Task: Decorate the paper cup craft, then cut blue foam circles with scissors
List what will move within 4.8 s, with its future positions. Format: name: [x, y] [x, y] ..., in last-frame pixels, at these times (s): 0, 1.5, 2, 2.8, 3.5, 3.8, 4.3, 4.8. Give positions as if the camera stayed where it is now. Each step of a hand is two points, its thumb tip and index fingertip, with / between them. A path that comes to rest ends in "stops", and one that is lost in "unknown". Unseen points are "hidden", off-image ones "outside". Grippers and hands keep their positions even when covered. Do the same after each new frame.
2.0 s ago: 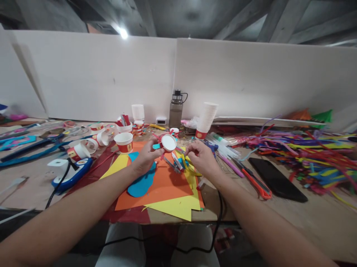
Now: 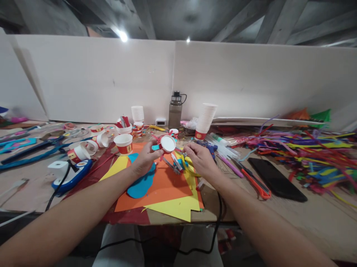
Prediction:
red and white paper cup craft: [167, 144] [169, 145] [170, 147] [175, 150] stops
left hand: [164, 150]/[165, 138] [165, 151]/[166, 137] [167, 152]/[169, 140] [172, 158]/[176, 143] [172, 160]/[177, 143] [172, 160]/[175, 145] [169, 158]/[171, 147] [168, 159]/[171, 148]
right hand: [185, 147]/[185, 155] [183, 149]/[183, 157] [179, 155]/[181, 146] [177, 161]/[178, 144] stops

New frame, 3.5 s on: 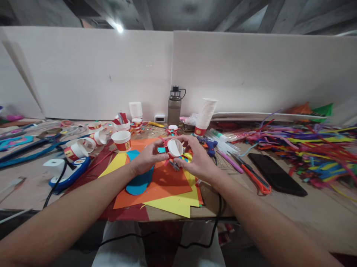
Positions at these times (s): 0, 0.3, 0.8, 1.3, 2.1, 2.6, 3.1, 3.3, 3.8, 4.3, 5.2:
red and white paper cup craft: [174, 148] [174, 148] [173, 147] [173, 147] [174, 148] [166, 136] [165, 134] [161, 130] [156, 125] stops
blue hot glue gun: [210, 145] [210, 145] [210, 145] [210, 145] [210, 145] [207, 139] [212, 127] [214, 122] [198, 127] [194, 130] [193, 132]
left hand: [170, 156]/[175, 139] [170, 156]/[174, 142] [167, 154]/[170, 144] [166, 155]/[170, 144] [168, 156]/[171, 145] [165, 148]/[164, 129] [165, 147]/[161, 123] [161, 143]/[157, 120] [157, 135]/[151, 117] [157, 136]/[151, 117] [160, 140]/[151, 119]
right hand: [175, 158]/[176, 140] [175, 158]/[176, 141] [176, 157]/[175, 140] [175, 158]/[176, 140] [175, 158]/[176, 141] [204, 141]/[211, 138] unknown

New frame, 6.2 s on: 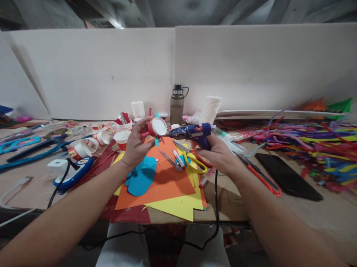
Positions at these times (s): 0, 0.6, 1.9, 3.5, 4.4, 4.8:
red and white paper cup craft: [158, 127] [158, 127] [158, 129] [162, 132] [163, 133] [164, 134]
blue hot glue gun: [196, 132] [196, 131] hidden [212, 139] hidden hidden
left hand: [161, 140]/[152, 118] [161, 140]/[151, 118] [158, 135]/[156, 120] [161, 139]/[160, 121] [160, 141]/[160, 124] [162, 141]/[163, 125]

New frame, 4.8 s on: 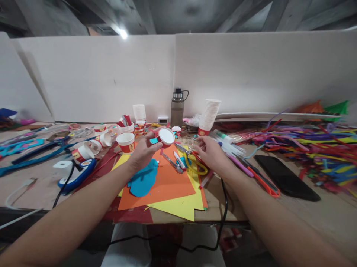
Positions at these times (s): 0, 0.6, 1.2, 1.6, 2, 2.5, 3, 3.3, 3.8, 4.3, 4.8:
left hand: [163, 143]/[164, 128] [164, 142]/[167, 131] [164, 142]/[167, 135] [163, 142]/[165, 133] [161, 140]/[163, 132] [161, 140]/[163, 131] [161, 141]/[162, 134] [162, 142]/[163, 134] [163, 142]/[165, 132] [165, 144]/[167, 134] [165, 146]/[169, 135]
right hand: [196, 146]/[196, 141] [197, 144]/[198, 146] [186, 133]/[186, 133] [182, 133]/[185, 136] [179, 137]/[179, 137] [180, 136]/[181, 136] [180, 137]/[182, 141] [179, 138]/[182, 141] [173, 143]/[175, 137] [169, 150]/[173, 131] [169, 151]/[172, 131]

